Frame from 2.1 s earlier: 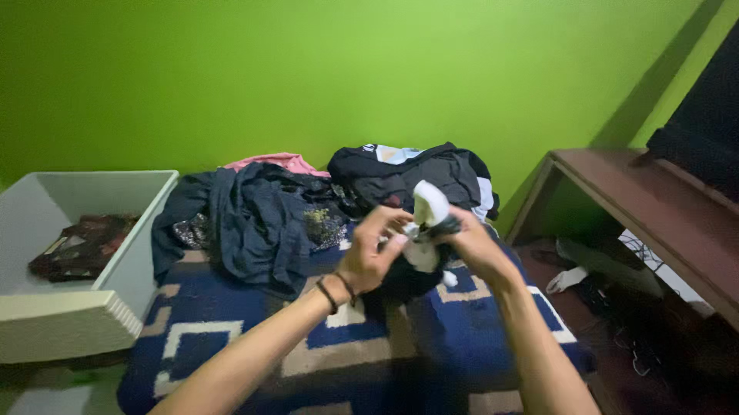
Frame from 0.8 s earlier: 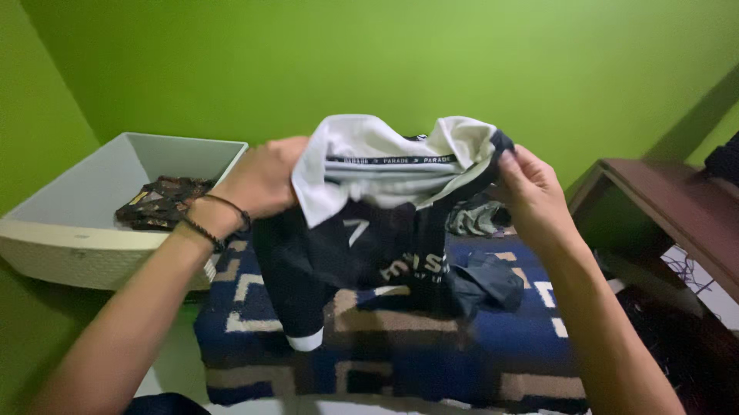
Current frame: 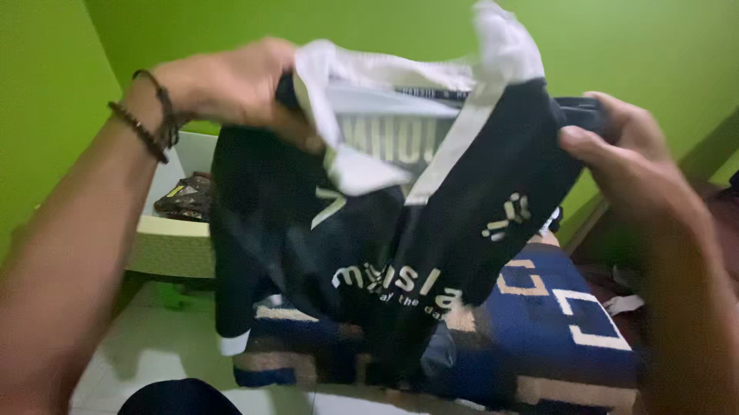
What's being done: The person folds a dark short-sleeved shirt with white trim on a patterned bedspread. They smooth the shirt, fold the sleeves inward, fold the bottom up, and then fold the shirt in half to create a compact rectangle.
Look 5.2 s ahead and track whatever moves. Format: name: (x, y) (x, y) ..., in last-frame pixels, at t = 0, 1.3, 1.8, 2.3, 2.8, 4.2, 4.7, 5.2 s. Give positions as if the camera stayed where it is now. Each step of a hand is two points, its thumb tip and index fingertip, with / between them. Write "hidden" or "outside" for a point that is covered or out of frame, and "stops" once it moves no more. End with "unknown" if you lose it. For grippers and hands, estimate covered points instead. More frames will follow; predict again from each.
dark polo shirt with white collar and cuffs: (393, 248) (404, 326) (392, 318) (393, 320) (393, 321) (396, 313) stops
left hand: (322, 154)/(357, 101) (333, 203)/(331, 210) (361, 244)/(370, 233) (390, 265)/(391, 264) (398, 263)/(401, 264) (406, 253)/(403, 253) (403, 265)/(399, 262) (401, 259)/(393, 253)
right hand: (559, 140)/(561, 129) (531, 230)/(532, 229) (462, 256)/(470, 238) (394, 269)/(412, 279) (407, 271)/(407, 274) (405, 270)/(405, 272) (403, 267)/(407, 269) (401, 264)/(407, 262)

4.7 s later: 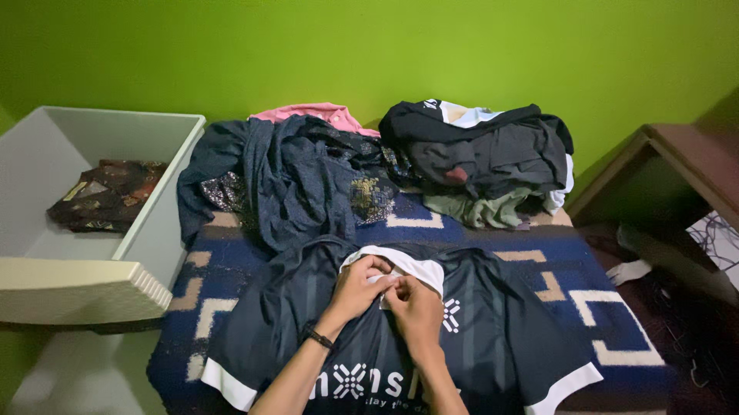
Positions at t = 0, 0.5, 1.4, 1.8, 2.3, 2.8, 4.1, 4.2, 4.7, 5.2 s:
dark polo shirt with white collar and cuffs: (383, 349) (383, 349) (385, 351) (385, 350) (388, 350) (392, 366) (392, 383) stops
left hand: (391, 279)/(386, 272) (388, 271)/(377, 265) (390, 280)/(381, 275) (350, 294)/(372, 270) (375, 256)/(375, 254) (412, 261)/(408, 262) (396, 312)/(405, 289) (394, 310)/(400, 296) (394, 307)/(387, 301) (397, 301)/(396, 290)
right hand: (391, 287)/(397, 285) (388, 285)/(395, 282) (401, 285)/(401, 289) (419, 277)/(416, 256) (443, 272)/(439, 261) (416, 295)/(412, 282) (411, 309)/(410, 295) (408, 311)/(407, 296) (409, 303)/(406, 304) (407, 308)/(409, 300)

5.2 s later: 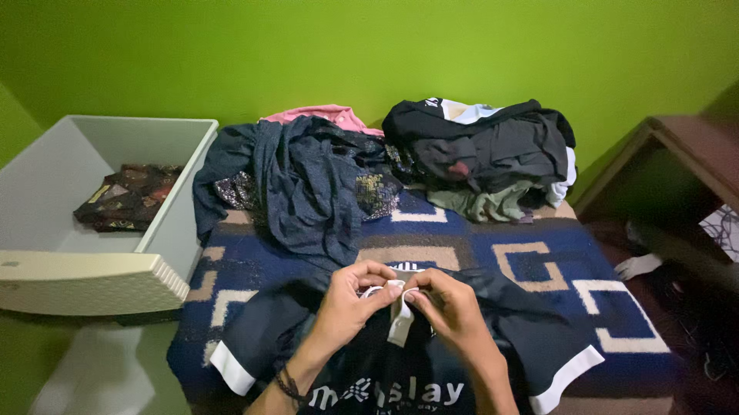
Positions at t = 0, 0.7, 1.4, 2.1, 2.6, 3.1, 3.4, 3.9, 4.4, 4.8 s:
dark polo shirt with white collar and cuffs: (395, 367) (395, 366) (394, 367) (395, 371) (394, 373) (384, 371) (385, 365) (389, 371) (387, 404) outside
left hand: (397, 289)/(397, 280) (394, 296)/(393, 283) (390, 295)/(387, 287) (391, 310)/(388, 309) (401, 309)/(381, 302) (366, 306)/(369, 279) (336, 293)/(337, 246) (291, 250)/(296, 240) (215, 292)/(197, 266) (141, 371)/(138, 381)
right hand: (407, 297)/(409, 289) (405, 298)/(405, 285) (404, 295)/(405, 284) (408, 295)/(405, 297) (408, 292)/(407, 293) (444, 299)/(446, 280) (470, 262)/(464, 243) (523, 275)/(505, 257) (585, 324)/(597, 306) (667, 363)/(638, 340)

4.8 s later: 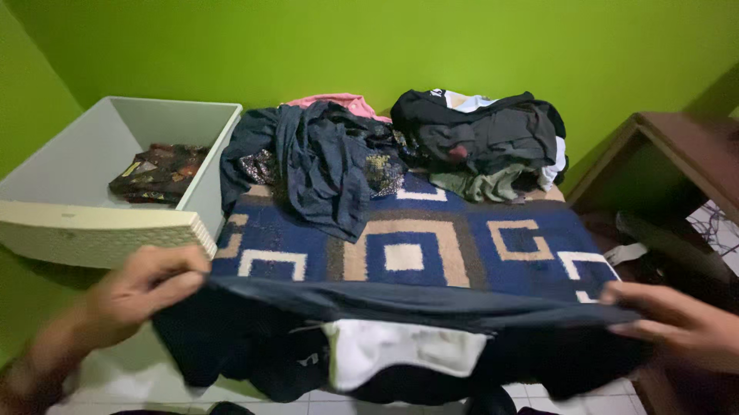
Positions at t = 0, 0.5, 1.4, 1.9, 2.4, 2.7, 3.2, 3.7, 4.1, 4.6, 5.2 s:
dark polo shirt with white collar and cuffs: (398, 363) (400, 317) (400, 284) (394, 293) (402, 304) (401, 302) (406, 306) (399, 314) (401, 307) (407, 298) (405, 305)
left hand: (200, 280)/(194, 292) (303, 189)/(297, 191) (303, 203)/(296, 185) (283, 298)/(270, 301) (275, 312)/(264, 304) (275, 305)/(267, 291) (440, 231)/(413, 236) (431, 210)/(427, 182) (435, 199)/(437, 183) (472, 233)/(469, 212) (450, 256)/(462, 247)
right hand: (631, 324)/(609, 307) (520, 224)/(532, 220) (521, 219)/(538, 215) (524, 323)/(543, 339) (539, 319)/(553, 322) (540, 321)/(562, 318) (507, 263)/(522, 242) (511, 265)/(532, 241) (582, 261)/(601, 261) (544, 240)/(563, 220) (496, 265)/(514, 242)

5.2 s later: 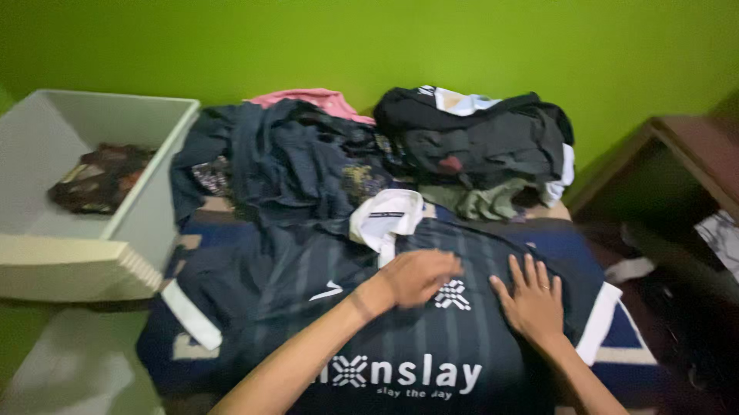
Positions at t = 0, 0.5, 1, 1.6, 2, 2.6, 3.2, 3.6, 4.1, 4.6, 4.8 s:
dark polo shirt with white collar and cuffs: (389, 337) (389, 337) (391, 339) (377, 344) (380, 342) (380, 342) (380, 342) (386, 332) (392, 336) (390, 325) (392, 289)
left hand: (442, 281)/(456, 271) (256, 264)/(249, 237) (205, 284)/(180, 283) (173, 302)/(179, 278) (279, 273)/(265, 244) (338, 319)/(328, 277) (241, 366)/(220, 361) (240, 369)/(228, 378) (235, 377)/(234, 382) (211, 332)/(208, 346) (218, 276)/(222, 287)
right hand: (494, 284)/(515, 257) (495, 285)/(516, 258) (301, 281)/(312, 243) (296, 269)/(318, 227) (301, 275)/(313, 238) (436, 314)/(451, 277) (522, 373)/(551, 376) (534, 385)/(561, 386) (563, 384)/(571, 383) (604, 348)/(613, 347) (592, 289)/(606, 296)

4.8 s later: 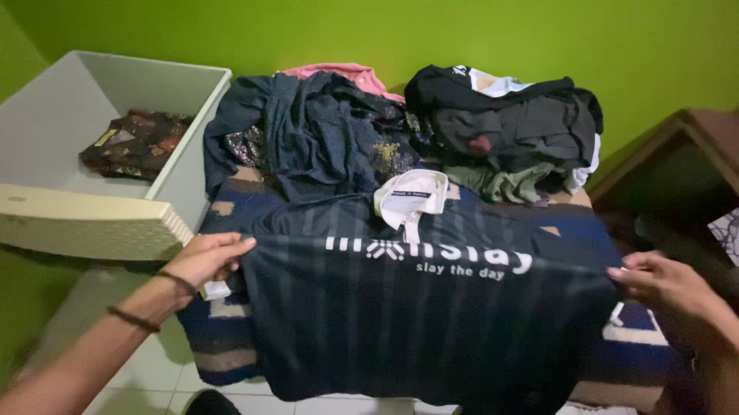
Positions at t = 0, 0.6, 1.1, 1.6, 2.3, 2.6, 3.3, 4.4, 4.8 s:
dark polo shirt with white collar and cuffs: (421, 265) (410, 321) (413, 322) (413, 314) (415, 321) (415, 317) (415, 316) (414, 312) (412, 310)
left hand: (250, 246)/(252, 257) (278, 311)/(249, 304) (396, 197)/(387, 190) (372, 185)/(384, 187) (373, 176)/(377, 188) (379, 182)/(381, 189) (385, 215)/(381, 179) (384, 173)/(381, 165) (352, 299)/(354, 253)
right hand: (612, 277)/(625, 284) (571, 319)/(563, 327) (433, 192)/(444, 203) (453, 200)/(438, 197) (454, 188)/(446, 195) (463, 186)/(453, 192) (443, 210)/(456, 195) (446, 179)/(450, 170) (457, 322)/(465, 275)

